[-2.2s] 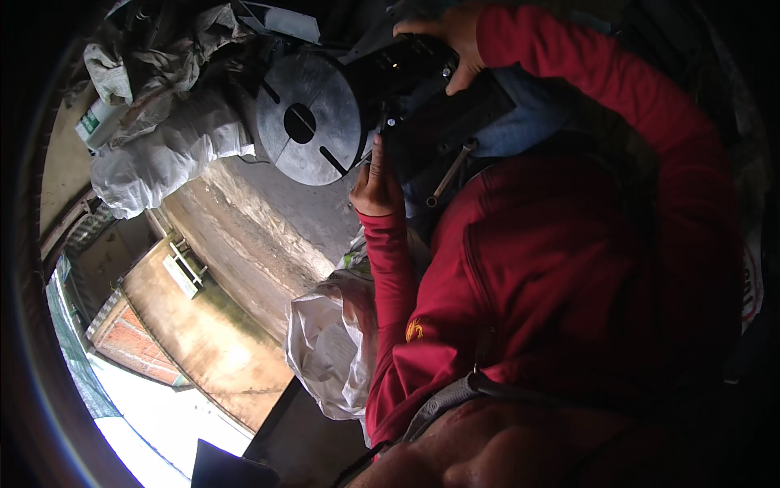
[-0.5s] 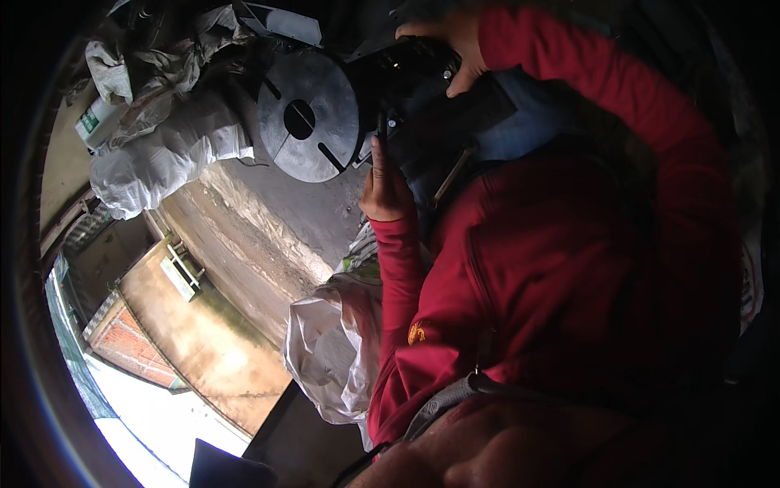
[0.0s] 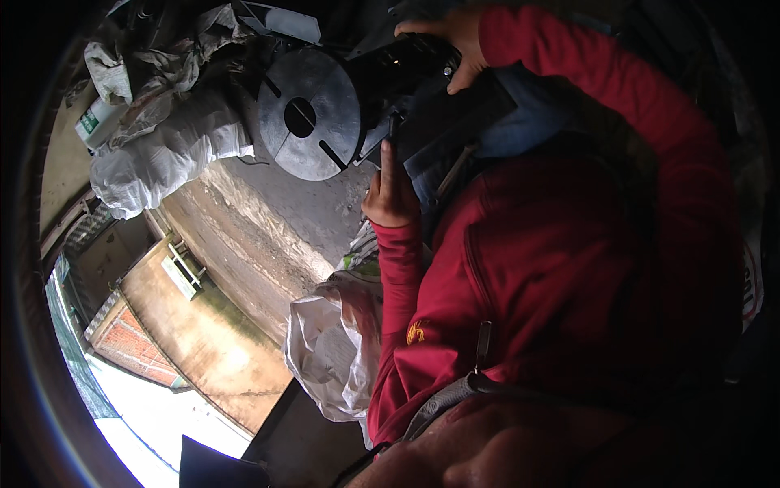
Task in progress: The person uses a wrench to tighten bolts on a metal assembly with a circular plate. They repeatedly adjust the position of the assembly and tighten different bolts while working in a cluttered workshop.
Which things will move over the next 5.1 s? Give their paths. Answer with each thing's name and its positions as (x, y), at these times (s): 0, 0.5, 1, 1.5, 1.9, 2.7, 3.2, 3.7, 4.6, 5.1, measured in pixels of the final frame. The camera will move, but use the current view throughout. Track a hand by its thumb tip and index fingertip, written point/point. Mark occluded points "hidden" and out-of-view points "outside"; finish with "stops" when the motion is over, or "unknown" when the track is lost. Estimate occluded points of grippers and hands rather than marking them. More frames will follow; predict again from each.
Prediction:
black assembly with circular plate: (361, 106) (363, 105) (368, 102) (367, 102) (369, 102) (365, 106) (366, 106) (370, 103) (394, 80) (392, 80)
dark-handled hand tool: (392, 131) (378, 136) (410, 140) (406, 159) (386, 140) (385, 127) (381, 161) (364, 177) (316, 85) (314, 89)
left hand: (387, 166)/(373, 142) (390, 166)/(373, 144) (386, 163)/(378, 140) (395, 166)/(384, 162) (396, 159)/(384, 164) (381, 165)/(373, 141) (384, 167)/(378, 143) (371, 194)/(364, 185) (326, 101)/(340, 96) (323, 105)/(335, 96)
right hand: (458, 88)/(401, 26) (460, 89)/(403, 25) (464, 88)/(405, 22) (462, 88)/(404, 23) (465, 87)/(405, 20) (463, 87)/(402, 21) (464, 89)/(404, 22) (474, 72)/(438, 9) (430, 103)/(412, 85) (443, 105)/(425, 85)

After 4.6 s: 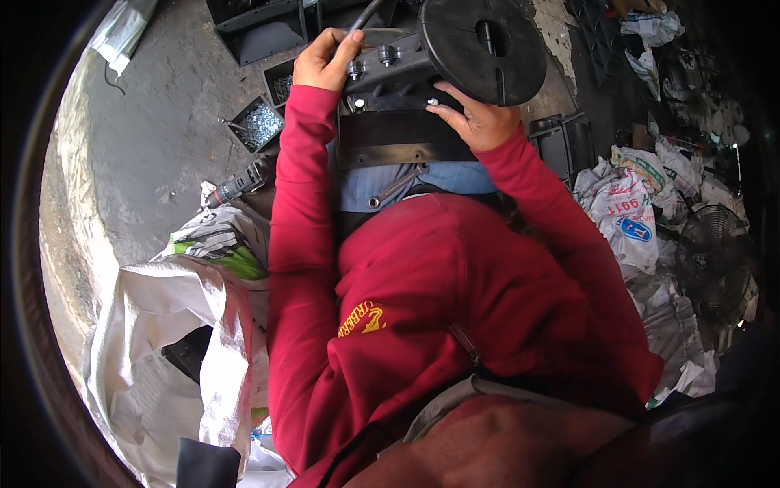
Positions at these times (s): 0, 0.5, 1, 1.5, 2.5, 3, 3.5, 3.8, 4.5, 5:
black assembly with circular plate: (436, 76) (434, 74) (419, 66) (411, 66) (405, 58) (405, 65) (396, 67) stops
dark-handled hand tool: (363, 18) (359, 19) (344, 16) (300, 129) (395, 88) (412, 110) (408, 103) (404, 104) (393, 96) (401, 109)
left hand: (359, 37)/(356, 46) (351, 36)/(354, 42) (334, 31)/(335, 49) (310, 131)/(311, 115) (369, 118)/(400, 93) (379, 143)/(408, 114) (372, 140)/(402, 109) (380, 134)/(405, 103) (368, 134)/(400, 103) (370, 133)/(404, 106)
right hand: (437, 113)/(447, 90) (442, 121)/(451, 98) (452, 99)/(430, 123) (443, 92)/(453, 129) (435, 93)/(439, 119) (437, 91)/(449, 124) (433, 93)/(440, 121) (433, 92)/(429, 119) stops

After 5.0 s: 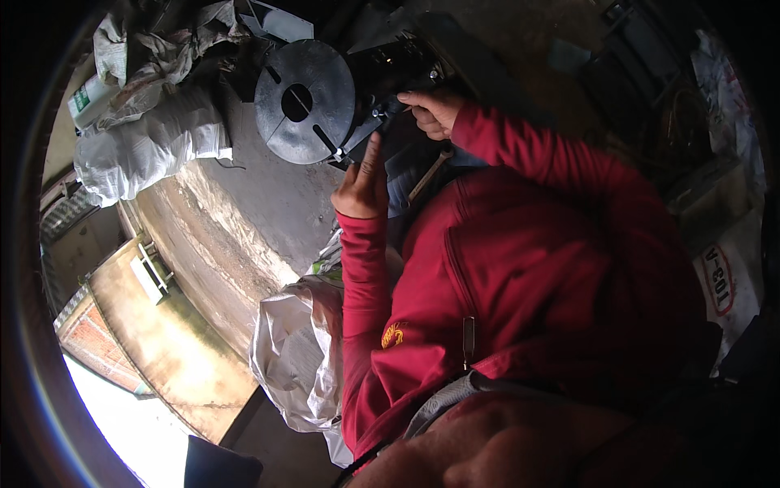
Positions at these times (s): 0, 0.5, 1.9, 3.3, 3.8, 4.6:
black assembly with circular plate: (347, 104) (346, 107) (343, 105) (389, 63) (392, 93) (374, 100)
dark-handled hand tool: (381, 127) (369, 126) (371, 119) hidden hidden (430, 196)
left hand: (374, 158)/(373, 131) (363, 167)/(357, 139) (367, 164)/(360, 134) (341, 93)/(359, 80) (377, 146)/(387, 138) (443, 188)/(436, 168)
right hand: (399, 89)/(415, 107) (400, 90)/(419, 109) (398, 94)/(397, 119) (386, 19)/(403, 17) (387, 26)/(397, 17) (481, 80)/(432, 124)

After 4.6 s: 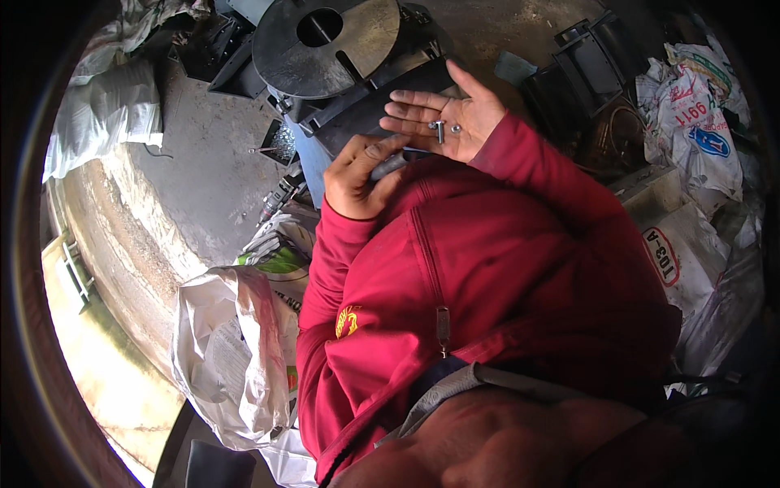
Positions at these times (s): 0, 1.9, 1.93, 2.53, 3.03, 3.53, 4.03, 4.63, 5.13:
black assembly with circular plate: (344, 67) (362, 70) (359, 68) (365, 62) (366, 64) (363, 65) (363, 70) (349, 73) (345, 79)
small silver nut: (456, 128) (424, 149) (397, 142) (284, 144) (290, 143) (309, 129) hidden hidden hidden
left hand: (402, 160)/(398, 137) (419, 159)/(415, 141) (395, 155)/(384, 134) (293, 147)/(280, 141) (297, 150)/(284, 143) (313, 138)/(299, 135) (316, 137)/(312, 130) (319, 136)/(302, 125) (314, 136)/(305, 131)
right hand: (453, 63)/(396, 98) (415, 86)/(407, 91) (408, 94)/(400, 99) (335, 125)/(336, 129) (338, 108)/(333, 131) (337, 111)/(350, 124) stops

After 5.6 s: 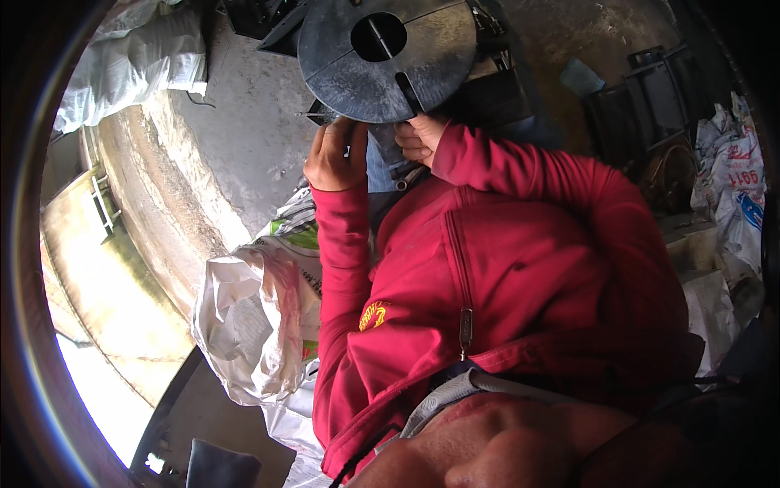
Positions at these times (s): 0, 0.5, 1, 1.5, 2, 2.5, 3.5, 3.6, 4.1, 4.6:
black assembly with circular plate: (401, 70) (400, 76) (411, 67) (418, 57) (421, 49) (429, 55) (424, 66) (418, 67) (419, 68) (437, 59)
silver wrench with socket end: (411, 179) (411, 179) (412, 174) (413, 179) (297, 134) (360, 123) (338, 149) (350, 144) (342, 146) (360, 130)
left hand: (361, 125)/(351, 118) (361, 125)/(359, 116) (406, 189)/(402, 180) (401, 200)/(396, 193) (338, 143)/(327, 122) (382, 136)/(331, 65) (342, 180)/(323, 157) (347, 178)/(335, 154) (346, 177)/(335, 154) (368, 136)/(355, 126)
right hand: (385, 103)/(397, 122) (383, 105)/(395, 122) (387, 110)/(401, 120) (388, 102)/(410, 116) (389, 100)/(416, 114) (393, 106)/(425, 120) (389, 109)/(413, 117) (388, 109)/(411, 116) (390, 108)/(418, 116) (401, 112)/(416, 119)

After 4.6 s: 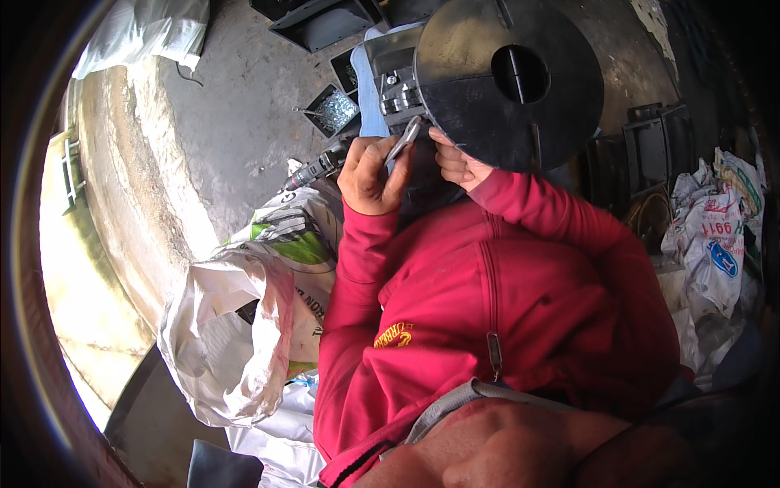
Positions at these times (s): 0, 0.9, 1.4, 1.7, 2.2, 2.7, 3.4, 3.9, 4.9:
black assembly with circular plate: (487, 88) (499, 100) (490, 94) (482, 94) (455, 93) (454, 89) (468, 86) (468, 86) (459, 83)
silver wrench with socket end: (403, 143) (411, 147) (411, 148) (406, 148) (390, 152) (376, 142) (384, 140) (376, 149) (394, 163)
left hand: (407, 150)/(399, 137) (411, 156)/(401, 137) (406, 145)/(397, 130) (404, 143)/(399, 125) (396, 144)/(388, 129) (366, 173)/(366, 142) (364, 175)/(372, 146) (367, 176)/(364, 149) (401, 148)/(396, 127)

